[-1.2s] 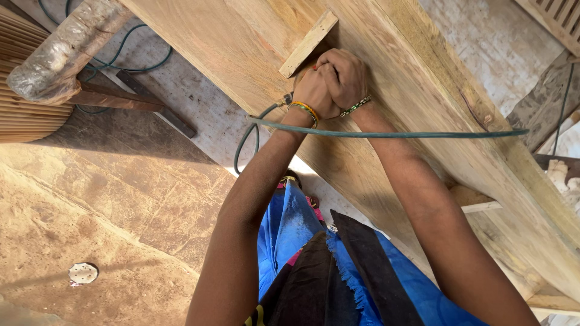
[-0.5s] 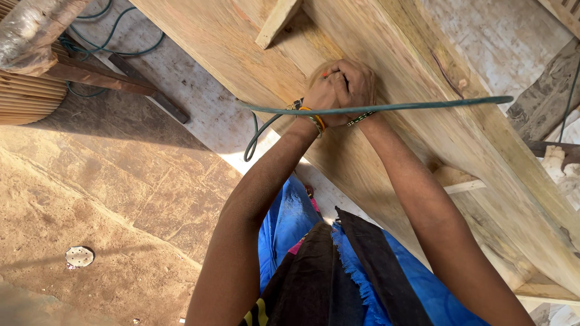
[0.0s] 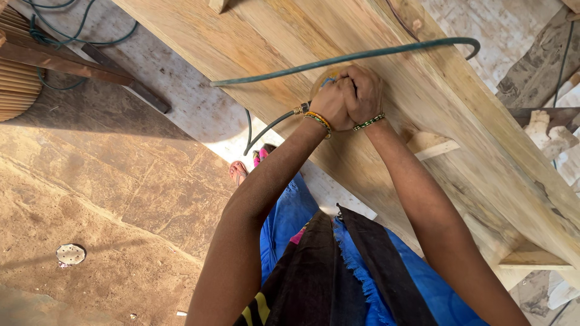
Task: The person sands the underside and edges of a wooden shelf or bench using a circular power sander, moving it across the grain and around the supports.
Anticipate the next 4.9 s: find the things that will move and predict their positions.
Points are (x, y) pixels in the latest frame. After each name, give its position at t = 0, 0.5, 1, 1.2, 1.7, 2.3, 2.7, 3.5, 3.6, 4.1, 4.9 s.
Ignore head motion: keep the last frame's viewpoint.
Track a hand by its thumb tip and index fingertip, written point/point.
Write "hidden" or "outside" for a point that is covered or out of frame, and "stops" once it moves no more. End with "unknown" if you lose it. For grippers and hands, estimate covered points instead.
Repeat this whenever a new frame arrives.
round red power sander: (342, 91) (368, 126) (355, 128) (345, 123) (314, 105) (259, 79) (270, 87) (337, 138) (344, 143) (343, 143) (306, 84)
left hand: (356, 113)/(354, 91) (371, 144)/(373, 126) (367, 149)/(370, 135) (359, 144)/(361, 128) (329, 128)/(328, 112) (280, 105)/(277, 88) (287, 111)/(285, 92) (344, 164)/(349, 149) (351, 169)/(354, 155) (348, 170)/(351, 154) (325, 98)/(320, 72)
right hand: (345, 79)/(342, 79) (369, 117)/(366, 115) (366, 123)/(362, 119) (349, 116)/(347, 114) (310, 96)/(310, 95) (247, 64)/(250, 66) (257, 75)/(261, 74) (340, 133)/(338, 131) (347, 137)/(346, 134) (348, 137)/(346, 134) (321, 116)/(320, 108)

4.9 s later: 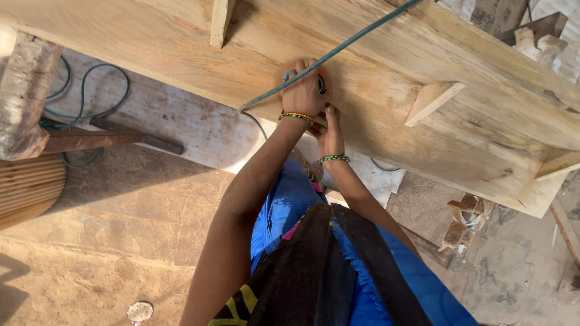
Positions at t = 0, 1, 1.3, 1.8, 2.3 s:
round red power sander: (305, 83) (293, 72) (298, 73) (297, 63) (330, 70)
left hand: (327, 91)/(316, 68) (304, 104)/(290, 74) (298, 136)/(299, 128) (281, 37)/(285, 28) unknown
right hand: (329, 109)/(325, 101) (275, 70)/(288, 53) (282, 73)/(301, 51) (279, 64)/(294, 43) (305, 69)/(322, 47)

